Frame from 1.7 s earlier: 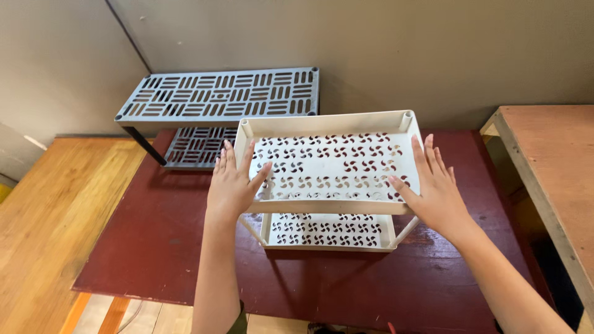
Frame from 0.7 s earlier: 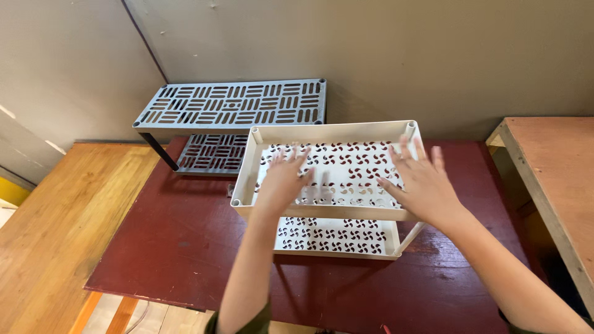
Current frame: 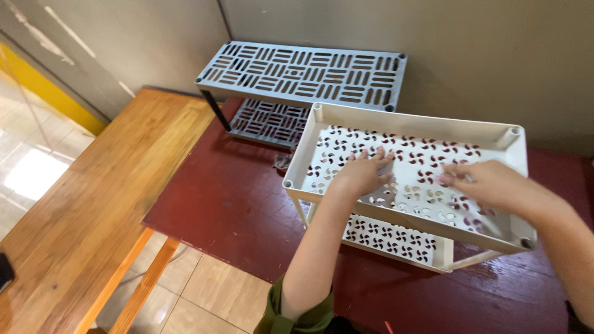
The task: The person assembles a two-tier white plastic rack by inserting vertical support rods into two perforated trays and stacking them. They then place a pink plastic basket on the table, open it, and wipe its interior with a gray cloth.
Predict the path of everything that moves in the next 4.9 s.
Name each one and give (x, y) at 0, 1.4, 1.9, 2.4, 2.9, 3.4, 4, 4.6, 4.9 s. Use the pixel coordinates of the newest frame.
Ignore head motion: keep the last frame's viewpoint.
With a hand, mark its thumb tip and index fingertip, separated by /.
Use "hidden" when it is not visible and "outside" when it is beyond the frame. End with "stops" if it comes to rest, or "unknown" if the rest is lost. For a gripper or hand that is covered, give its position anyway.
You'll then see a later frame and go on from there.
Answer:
white two-tier plastic rack: (401, 190) (399, 193) (403, 197) (408, 196) (407, 196) (409, 199) (411, 191) stops
left hand: (390, 176)/(392, 153) (328, 105)/(328, 94) (314, 99)/(308, 117) (311, 101)/(311, 111) (315, 104)/(315, 117) (312, 108)/(312, 121) (313, 105)/(311, 118) (335, 98)/(320, 114) (356, 116)/(329, 113)
right hand: (443, 176)/(446, 165) (503, 123)/(488, 130) (504, 129)/(497, 130) (507, 127)/(505, 129) (510, 127)/(504, 129) (506, 127)/(514, 144) (512, 126)/(507, 138) (507, 120)/(517, 132) (504, 119)/(515, 128)

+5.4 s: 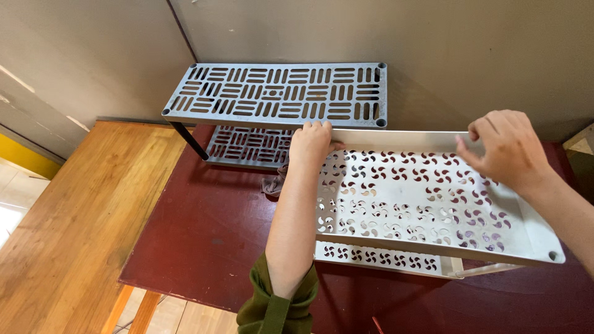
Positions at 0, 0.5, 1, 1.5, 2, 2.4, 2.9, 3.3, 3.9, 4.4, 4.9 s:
white two-tier plastic rack: (416, 202) (410, 202) (408, 203) (408, 204) (410, 204) (410, 200) (412, 198) (407, 195) (404, 200) (428, 217) (521, 235)
left hand: (344, 148)/(323, 132) (344, 149)/(323, 133) (344, 149)/(323, 133) (344, 148)/(323, 133) (345, 148)/(325, 133) (345, 146)/(326, 132) (346, 144)/(328, 133) (350, 134)/(334, 112) (300, 199)/(300, 155) (299, 238)/(312, 219) (428, 245)/(387, 219)
right hand: (459, 139)/(474, 141) (404, 176)/(425, 186) (403, 169)/(429, 171) (392, 179)/(413, 184) (397, 173)/(418, 177) (401, 182)/(419, 192) (405, 189)/(418, 213) (422, 183)/(428, 211) (499, 183)/(511, 169) (531, 195)/(548, 190) (564, 289)/(581, 218)

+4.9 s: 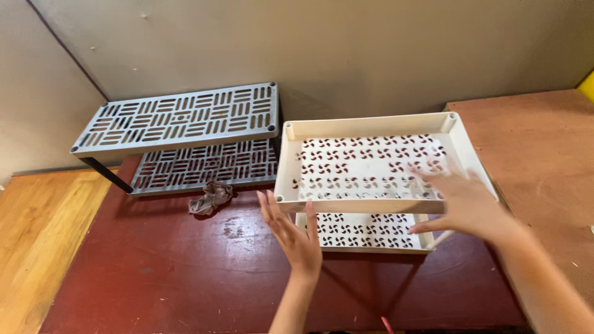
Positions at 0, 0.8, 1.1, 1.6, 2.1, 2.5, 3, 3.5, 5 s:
white two-tier plastic rack: (373, 181) (369, 141) (366, 128) (361, 112) (356, 108) (354, 106) (356, 110) stops
left hand: (310, 205)/(275, 192) (318, 158)/(316, 140) (313, 142)/(314, 127) (311, 126)/(315, 108) (308, 123)/(314, 102) (317, 126)/(314, 104) (312, 134)/(312, 108) (378, 173)/(382, 143) (581, 279)/(583, 257)
right hand: (419, 218)/(416, 163) (403, 158)/(401, 137) (408, 144)/(412, 123) (396, 127)/(413, 97) (398, 124)/(413, 96) (388, 132)/(417, 93) (397, 147)/(415, 103) (446, 198)/(467, 156) outside

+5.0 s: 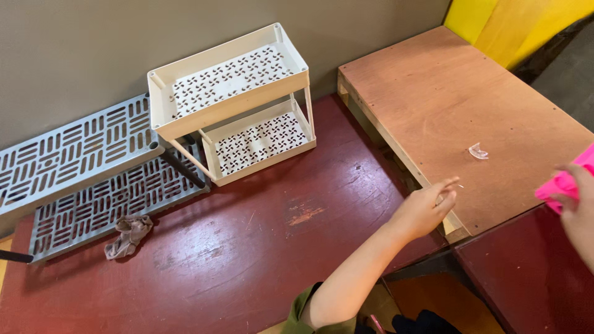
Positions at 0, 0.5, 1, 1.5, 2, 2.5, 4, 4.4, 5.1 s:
pink slotted dish rack tray: (571, 181) (569, 187) (538, 205) (447, 174) (295, 194) (266, 203) (277, 195) (285, 196) (293, 196)
pink lattice basket with rods: hidden (563, 213) (533, 224) (444, 188) (298, 204) (267, 209) (269, 205) (273, 204) (276, 205)
left hand: (454, 197)/(454, 177) (487, 184)/(470, 171) (460, 188)/(443, 160) (335, 184)/(336, 175) (224, 234)/(222, 219) (205, 246)/(197, 235) (209, 245)/(197, 237) (224, 246)/(210, 236) (218, 260)/(212, 255)
right hand: (550, 190)/(558, 176) (491, 229)/(488, 201) (452, 271)/(435, 244) (447, 240)/(444, 210) (309, 241)/(299, 228) (281, 246)/(267, 237) (286, 242)/(277, 234) (299, 192)/(296, 175) (323, 182)/(322, 172)

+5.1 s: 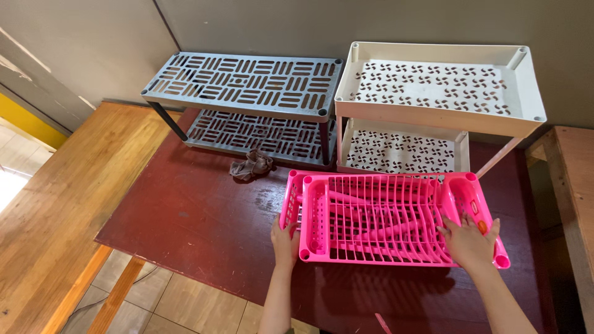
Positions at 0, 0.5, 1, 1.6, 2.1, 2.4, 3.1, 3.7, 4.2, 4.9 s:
pink slotted dish rack tray: (397, 220) (397, 224) (401, 224) (426, 239) (407, 238) (411, 239) (399, 233) (400, 243) stops
pink lattice basket with rods: (376, 218) (369, 218) (275, 218) (257, 214) (255, 213) (259, 211) (247, 206) stops
left hand: (298, 230)/(296, 222) (281, 227)/(282, 210) (204, 223)/(210, 208) (186, 212)/(190, 202) (270, 218)/(272, 201) (280, 228)/(283, 212) (341, 218)/(346, 207) (386, 246)/(393, 228) (387, 256)/(395, 231) (388, 255)/(395, 231)
right hand: (442, 229)/(445, 217) (441, 240)/(445, 234) (432, 242)/(441, 239) (463, 264)/(454, 251) (411, 229)/(438, 217) (371, 232)/(392, 215) (375, 247)/(388, 227) (479, 283)/(481, 266) (461, 282)/(460, 283) (463, 272)/(460, 284)

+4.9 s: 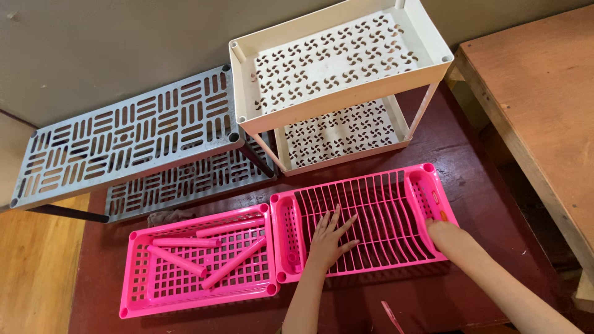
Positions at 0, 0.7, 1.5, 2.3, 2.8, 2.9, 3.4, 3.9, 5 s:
left hand: (359, 244)/(355, 216) (358, 245)/(353, 215) (301, 250)/(293, 237) (300, 258)/(300, 256) (295, 259)/(296, 255) (295, 260)/(296, 256) (294, 254)/(292, 252) (294, 256)/(293, 253) (294, 249)/(293, 242)
right hand: (430, 223)/(431, 235) (434, 232)/(435, 223) (430, 210)/(435, 205) (343, 225)/(346, 213) (387, 216)/(391, 204) (388, 217)/(392, 206) (391, 224)/(393, 210) (384, 232)/(387, 207) (384, 233)/(387, 206)

